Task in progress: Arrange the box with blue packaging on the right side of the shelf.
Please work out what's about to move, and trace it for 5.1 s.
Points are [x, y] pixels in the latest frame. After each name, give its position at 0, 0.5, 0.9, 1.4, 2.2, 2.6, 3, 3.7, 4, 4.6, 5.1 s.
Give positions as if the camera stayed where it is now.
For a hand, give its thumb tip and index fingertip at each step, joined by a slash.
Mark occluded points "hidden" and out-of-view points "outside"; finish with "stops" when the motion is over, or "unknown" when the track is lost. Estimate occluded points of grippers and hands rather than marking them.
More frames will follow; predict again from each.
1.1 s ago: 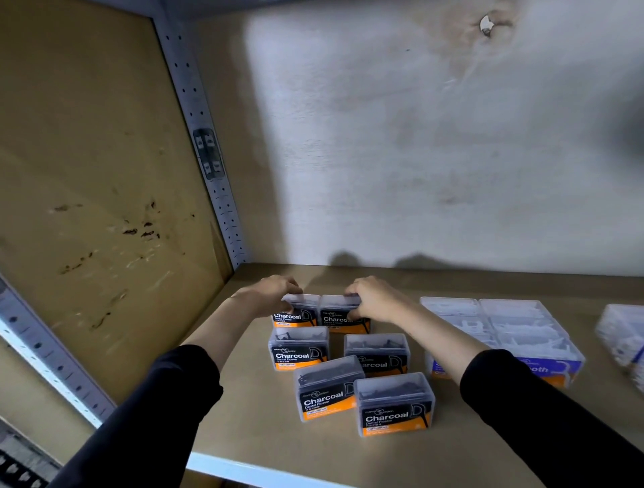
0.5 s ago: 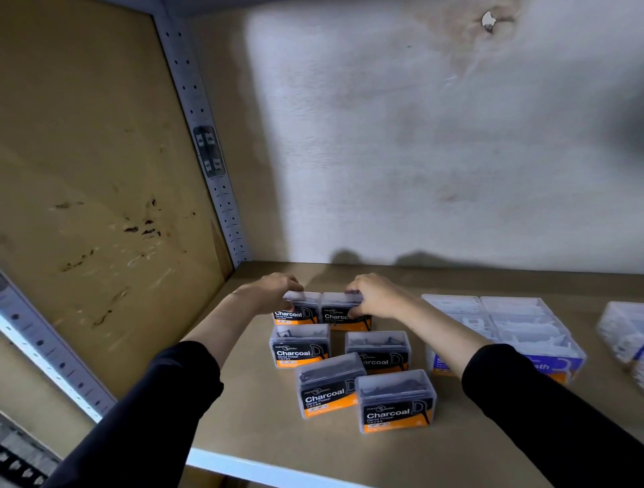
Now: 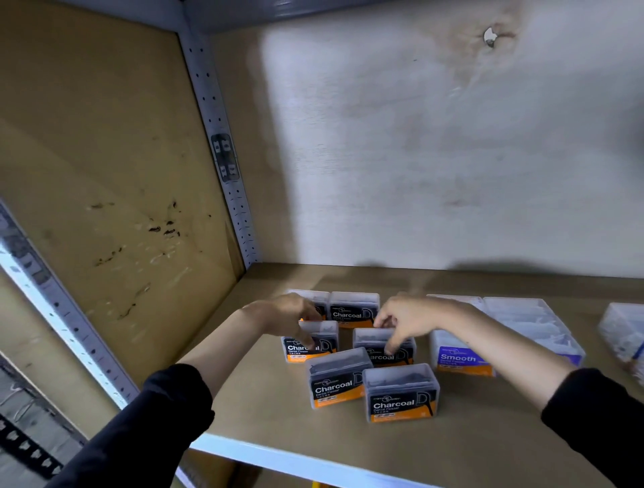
black and orange Charcoal floss box: [311, 341] [299, 334] [301, 334] [304, 327] [306, 324] [306, 324] [305, 325] [304, 315] stops
black and orange Charcoal floss box: [383, 346] [358, 333] [356, 332] [350, 327] [351, 325] [352, 324] [352, 325] [351, 315] stops
black and orange Charcoal floss box: [338, 377] [338, 377] [338, 377] [338, 377] [338, 377] [338, 377] [338, 377] [338, 377] [339, 380] [294, 356] [297, 353]
black and orange Charcoal floss box: [401, 393] [401, 393] [401, 393] [401, 393] [401, 393] [401, 393] [401, 393] [401, 393] [400, 394] [362, 352] [359, 352]
left hand: [316, 341]/[320, 323] [301, 331]/[313, 305] [297, 333]/[306, 309] [298, 325]/[306, 305] [301, 321]/[309, 302] [302, 320]/[310, 300] [313, 322]/[319, 308] [311, 332]/[314, 321] [351, 376]/[342, 348] [290, 358]/[300, 324] [290, 357]/[304, 322]
right hand: [380, 350]/[373, 332] [360, 335]/[361, 311] [364, 327]/[351, 309] [359, 321]/[350, 303] [360, 319]/[350, 301] [360, 319]/[350, 301] [359, 325]/[354, 314] [382, 369]/[377, 344] [397, 400]/[383, 361] [363, 357]/[358, 328] [368, 343]/[356, 318]

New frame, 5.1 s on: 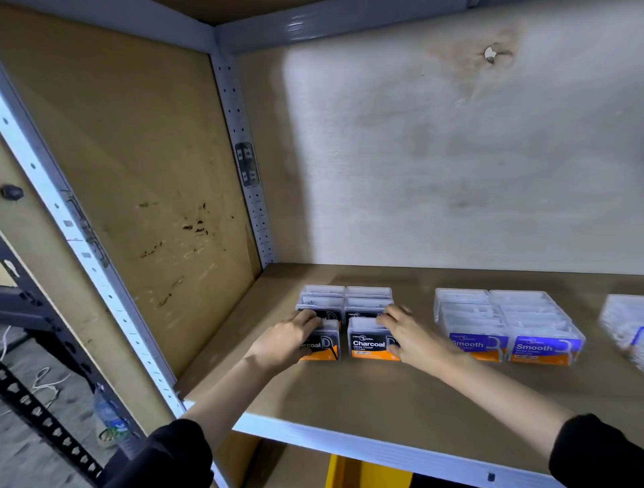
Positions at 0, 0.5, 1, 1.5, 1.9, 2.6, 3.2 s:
black and orange Charcoal floss box: [374, 339] [364, 333] [364, 332] [364, 331] [368, 333] stops
left hand: [311, 343]/[323, 312] [312, 335]/[323, 307] [312, 332]/[324, 305] [322, 337]/[329, 294] [328, 337]/[336, 273] [329, 338]/[336, 280] [331, 334]/[337, 281]
right hand: [384, 330]/[371, 308] [394, 379]/[383, 347] [379, 331]/[369, 311] [366, 335]/[364, 300] [356, 335]/[361, 270] [355, 333]/[361, 278] [355, 334]/[360, 281]

